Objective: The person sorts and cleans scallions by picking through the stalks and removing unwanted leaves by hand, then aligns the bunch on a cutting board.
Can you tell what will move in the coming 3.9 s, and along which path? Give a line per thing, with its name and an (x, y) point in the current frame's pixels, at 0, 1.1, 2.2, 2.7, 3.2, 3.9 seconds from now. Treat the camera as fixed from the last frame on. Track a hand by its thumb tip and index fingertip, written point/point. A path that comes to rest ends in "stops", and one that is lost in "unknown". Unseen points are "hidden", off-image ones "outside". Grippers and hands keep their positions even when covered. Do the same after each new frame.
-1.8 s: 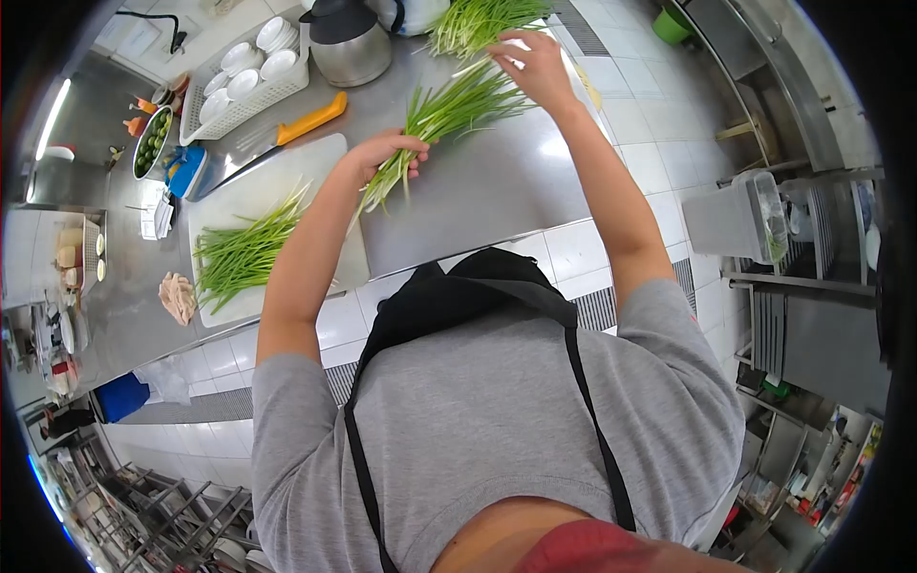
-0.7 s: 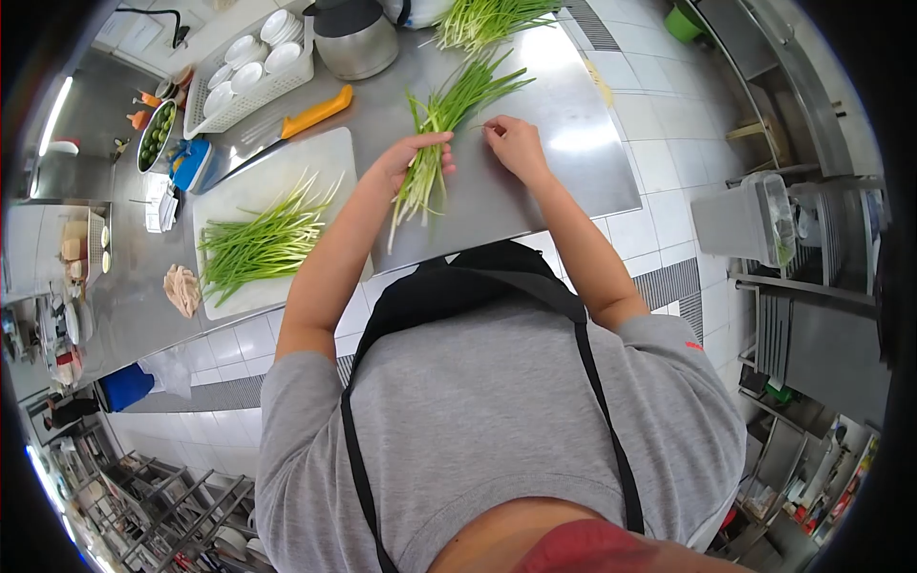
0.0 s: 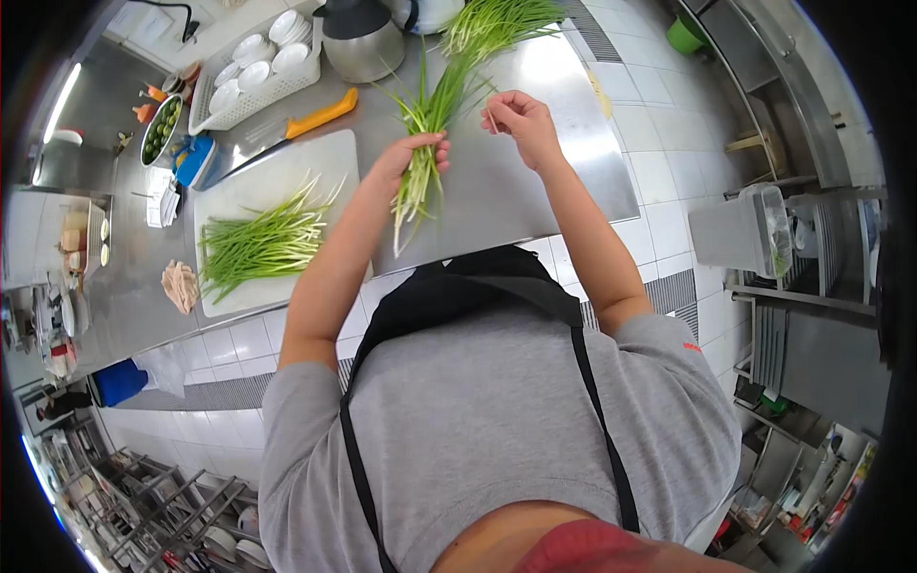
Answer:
bunch of green scallions: (428, 132) (427, 160) (436, 144) (438, 159) stops
left hand: (436, 135)/(444, 134) (446, 170)/(445, 169) (449, 158)/(453, 161) (458, 170)/(457, 169) (457, 174)/(457, 169) (436, 142)/(455, 154)
right hand: (491, 104)/(490, 105) (413, 138)/(407, 133) (457, 169)/(462, 173) (436, 126)/(436, 121) (445, 152)/(448, 148) (472, 148)/(465, 139)

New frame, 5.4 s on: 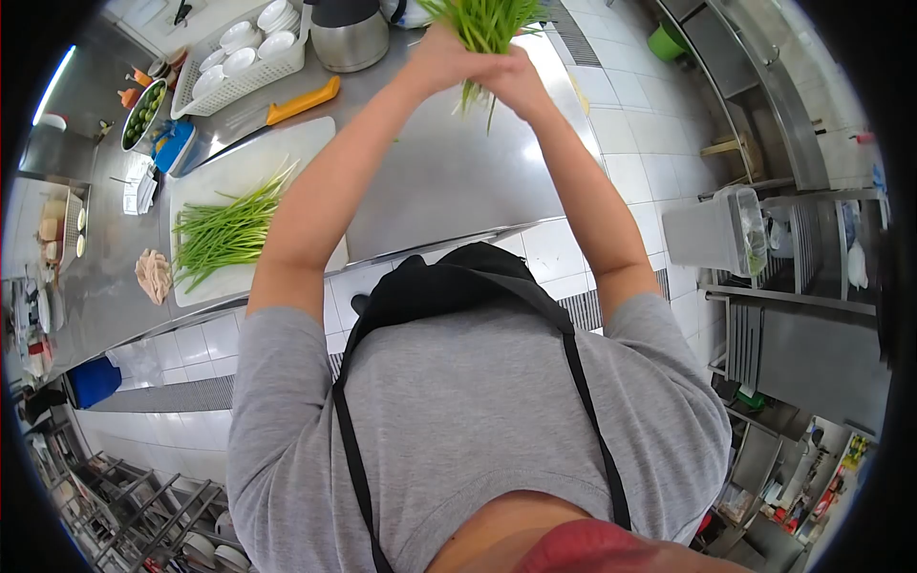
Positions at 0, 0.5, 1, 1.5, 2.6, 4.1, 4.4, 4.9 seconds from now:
bunch of green scallions: (484, 40) (489, 50) (462, 46) (414, 45) (294, 97) (226, 234) (223, 237) (214, 239)
left hand: (512, 64)/(504, 18) (517, 82)/(495, 21) (473, 81)/(469, 46) (432, 37)/(434, 26) (261, 67)/(277, 78) (215, 207)/(219, 208) (219, 206)/(222, 203) (217, 224)/(218, 213)
right hand: (465, 73)/(465, 57) (468, 70)/(469, 45) (455, 12)/(447, 14) (398, 57)/(408, 5) (487, 101)/(487, 99) (414, 130)/(417, 126) (225, 203)/(225, 195) (217, 221)/(216, 215)

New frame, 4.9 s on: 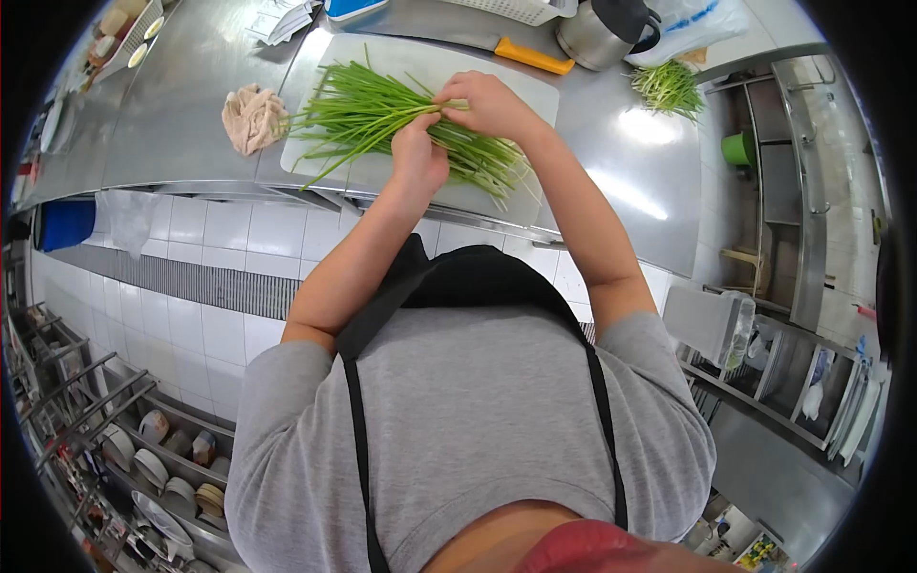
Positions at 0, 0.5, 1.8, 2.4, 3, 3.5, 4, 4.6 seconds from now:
left hand: (432, 110)/(435, 100) (409, 113)/(415, 114) (305, 111)/(301, 126) (274, 129)/(277, 129) (349, 119)/(346, 113) (467, 103)/(481, 93) (482, 132)/(481, 94) (517, 52)/(518, 45)
right hand: (444, 108)/(439, 101) (513, 125)/(508, 115) (350, 190)/(354, 189) (412, 142)/(412, 136) (488, 91)/(484, 86) (433, 194)/(438, 191) (513, 106)/(513, 107) (531, 189)/(531, 184)

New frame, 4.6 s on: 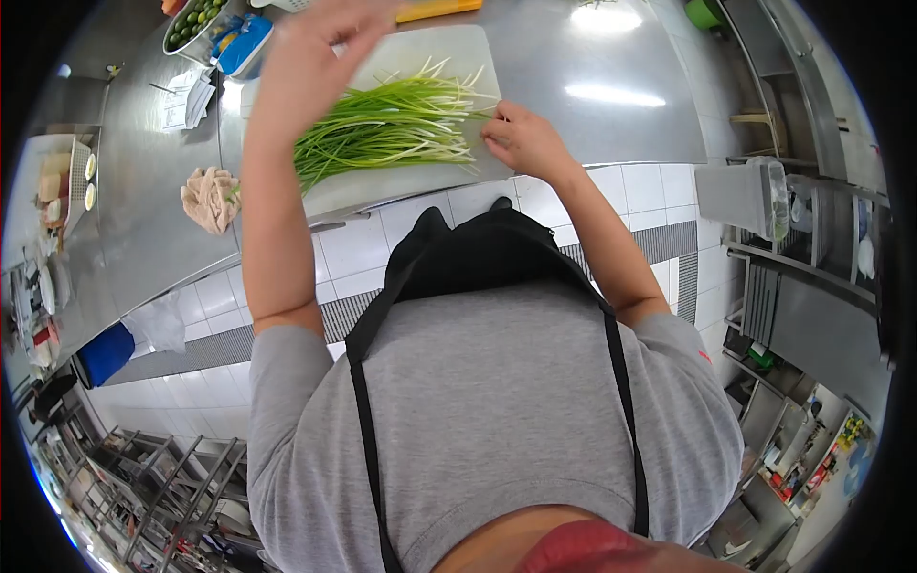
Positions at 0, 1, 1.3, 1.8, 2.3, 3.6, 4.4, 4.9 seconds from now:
bunch of green scallions: (384, 125) (359, 119) (373, 79) (370, 35) (370, 25) outside (432, 5) (376, 31)
left hand: (374, 27)/(375, 19) (355, 141)/(376, 129) (350, 125)/(377, 120) (372, 23)/(356, 12) (384, 57)/(355, 1) outside (290, 31)/(305, 34) (334, 53)/(322, 45)
right hand: (491, 141)/(489, 136) (395, 150)/(369, 101) (401, 120)/(389, 83) (357, 99)/(363, 26) (370, 105)/(363, 15) (351, 55)/(349, 15) (409, 34)/(394, 21) (355, 66)/(343, 56)

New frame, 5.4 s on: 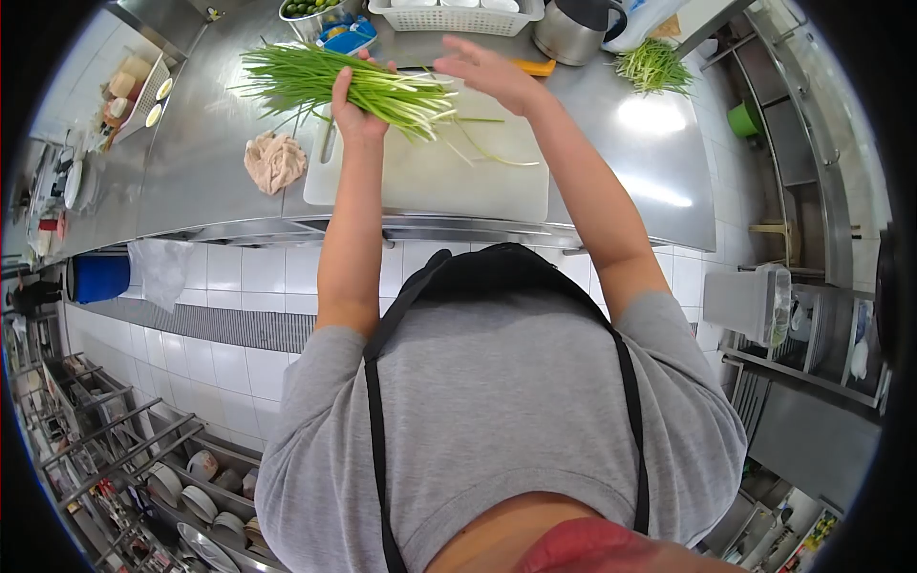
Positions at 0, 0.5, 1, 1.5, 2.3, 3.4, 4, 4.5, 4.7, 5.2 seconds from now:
bunch of green scallions: (358, 86) (357, 92) (327, 95) (344, 98) (331, 112) (336, 112) (246, 109) (397, 67) (399, 40) (351, 71)
left hand: (345, 70)/(358, 57) (337, 75)/(347, 55) (303, 89)/(317, 63) (317, 93)/(334, 63) (302, 109)/(318, 77) (316, 113)/(330, 74) (214, 104)/(228, 75) (440, 81)/(427, 55) (429, 44)/(425, 24) (334, 55)/(331, 49)
right hand: (435, 64)/(450, 37) (464, 77)/(457, 70) (485, 127)/(479, 118) (436, 51)/(438, 48) (401, 64)/(401, 58) (379, 106)/(385, 105) (388, 190)/(377, 166) (408, 117)/(418, 49) (403, 85)/(422, 22) (471, 83)/(446, 88)

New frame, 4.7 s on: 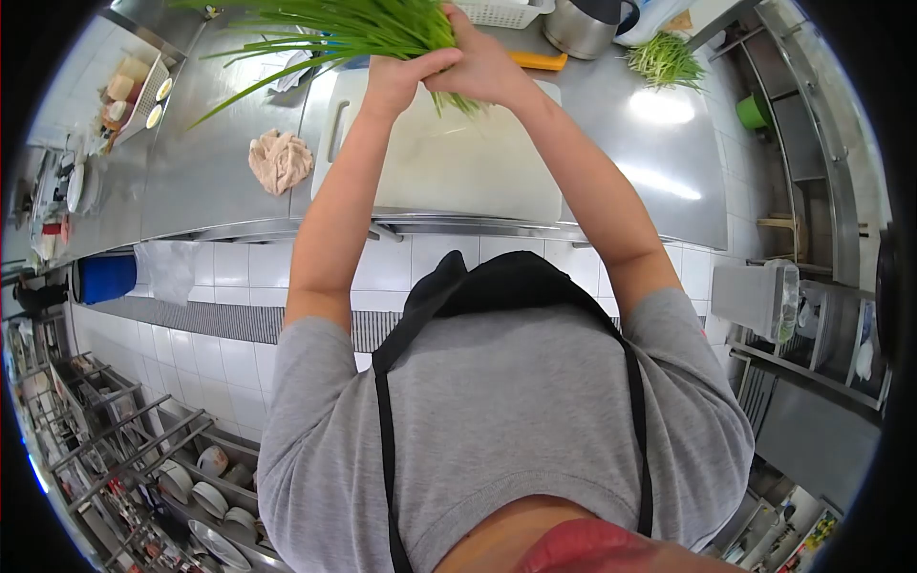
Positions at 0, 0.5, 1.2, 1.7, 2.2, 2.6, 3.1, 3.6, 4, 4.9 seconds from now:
bunch of green scallions: (408, 36) (357, 69) (370, 81) (375, 75) (385, 73) (378, 65) (376, 68) (370, 73) (375, 89) (402, 125)
left hand: (441, 41)/(436, 20) (339, 52)/(335, 46) (352, 62)/(371, 50) (367, 55)/(363, 47) (377, 53)/(393, 46) (390, 44)/(396, 43) (396, 45)/(385, 45) (370, 45)/(377, 47) (367, 71)/(370, 63) (351, 117)/(341, 109)
right hand: (414, 84)/(432, 17) (484, 80)/(458, 84) outside (450, 67)/(436, 63) (459, 37)/(455, 29) (447, 57)/(439, 48) (452, 76)/(459, 74) (431, 131)/(428, 126) (512, 20)/(499, 20) (451, 142)/(431, 113)

